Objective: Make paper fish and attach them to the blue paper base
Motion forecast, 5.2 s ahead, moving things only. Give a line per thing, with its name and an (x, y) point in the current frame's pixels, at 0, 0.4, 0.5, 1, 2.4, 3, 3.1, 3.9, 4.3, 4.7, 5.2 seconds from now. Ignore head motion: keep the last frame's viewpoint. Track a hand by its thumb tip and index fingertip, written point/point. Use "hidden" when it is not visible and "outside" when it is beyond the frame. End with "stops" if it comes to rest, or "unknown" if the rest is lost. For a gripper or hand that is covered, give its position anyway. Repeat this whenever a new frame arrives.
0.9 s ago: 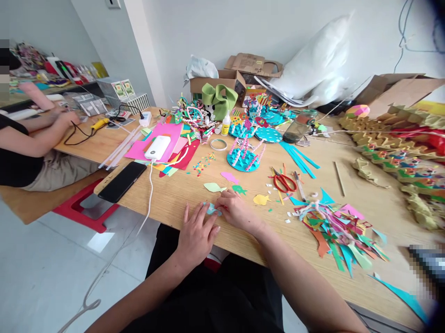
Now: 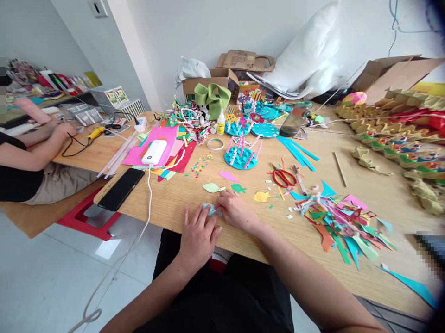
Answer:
right hand: (220, 208)/(216, 212) (220, 207)/(216, 212) (220, 207)/(216, 212) (220, 207)/(216, 211) (220, 207)/(216, 211) (219, 207)/(216, 212) (219, 207)/(216, 212) (219, 206)/(214, 210) (217, 205)/(212, 209) (217, 201)/(213, 205) (268, 196)/(264, 198)

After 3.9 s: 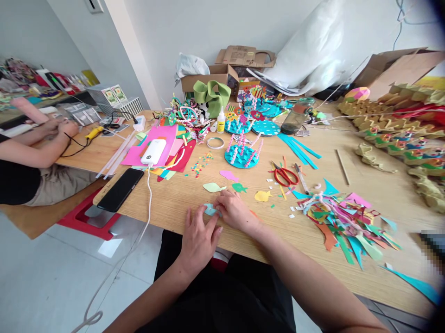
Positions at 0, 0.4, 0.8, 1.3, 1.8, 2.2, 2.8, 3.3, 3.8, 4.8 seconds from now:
left hand: (219, 227)/(219, 213) (219, 228)/(219, 213) (219, 227)/(219, 213) (218, 227)/(220, 213) (218, 227)/(220, 213) (212, 224)/(213, 213) (241, 221)/(236, 203) stops
right hand: (219, 206)/(214, 210) (218, 205)/(213, 209) (217, 201)/(213, 205) (269, 196)/(266, 198) (315, 210)/(301, 208) (311, 208)/(302, 201) (245, 190)/(240, 192) (239, 196)/(233, 200) stops

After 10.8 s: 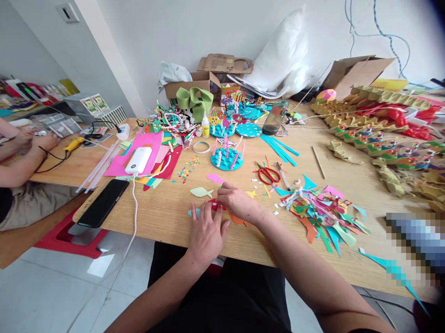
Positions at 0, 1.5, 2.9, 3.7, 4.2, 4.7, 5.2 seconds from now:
left hand: (226, 221)/(224, 206) (226, 221)/(223, 205) (226, 221)/(219, 209) (222, 222)/(218, 205) (205, 218)/(203, 207) (194, 218)/(191, 207) (176, 212)/(172, 204)
right hand: (219, 203)/(221, 209) (215, 203)/(218, 206) (293, 204)/(283, 207) (304, 211)/(287, 208) (284, 221)/(277, 215) (278, 223)/(271, 220) (284, 224)/(277, 217)

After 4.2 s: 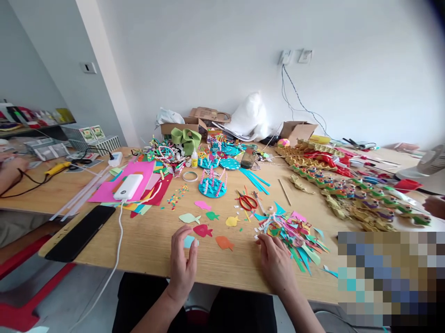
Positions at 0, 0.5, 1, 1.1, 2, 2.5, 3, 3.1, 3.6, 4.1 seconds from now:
left hand: (194, 241)/(193, 230) (184, 240)/(181, 230) (166, 235)/(163, 227) (166, 235)/(162, 227) (173, 241)/(172, 231) (178, 241)/(177, 231) (178, 242)/(178, 233) stops
right hand: (263, 242)/(257, 237) (258, 245)/(252, 243) (263, 245)/(256, 239) (259, 248)/(253, 241) (237, 257)/(233, 250) (225, 267)/(230, 242) (223, 277)/(229, 248) (223, 285)/(229, 250) (242, 229)/(233, 219) (231, 292)/(227, 253)

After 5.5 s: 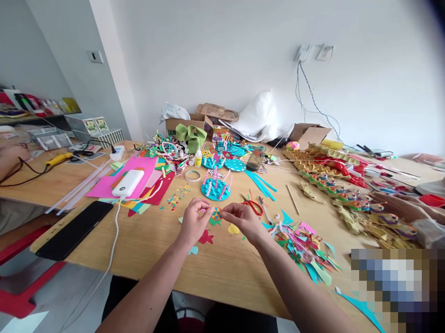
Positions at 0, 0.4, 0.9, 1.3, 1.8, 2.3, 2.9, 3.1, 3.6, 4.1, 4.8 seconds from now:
orange paper fish: (216, 216) (232, 172) (227, 182) (227, 186) (228, 187) (228, 235) (230, 256) stops
pale green paper fish: (181, 219) (181, 219) (181, 219) (181, 219) (181, 219) (181, 219) (181, 219) (181, 219) (181, 219) (181, 219) (189, 194)
left hand: (213, 207)/(211, 212) (221, 181)/(218, 176) (216, 186)/(227, 172) (220, 190)/(229, 172) (215, 186)/(226, 171) (208, 166)/(210, 153) (202, 160)/(203, 147) (199, 158)/(202, 147) (193, 160)/(197, 154) (183, 145)/(187, 137) (185, 145)/(187, 138)
right hand: (219, 214)/(221, 217) (237, 174)/(238, 176) (232, 182)/(234, 184) (233, 185)/(233, 187) (233, 186)/(233, 188) (238, 238)/(232, 238) (243, 266)/(235, 263) (242, 268)/(233, 259) (243, 255)/(241, 243) (191, 226)/(195, 224) (201, 210)/(198, 214)

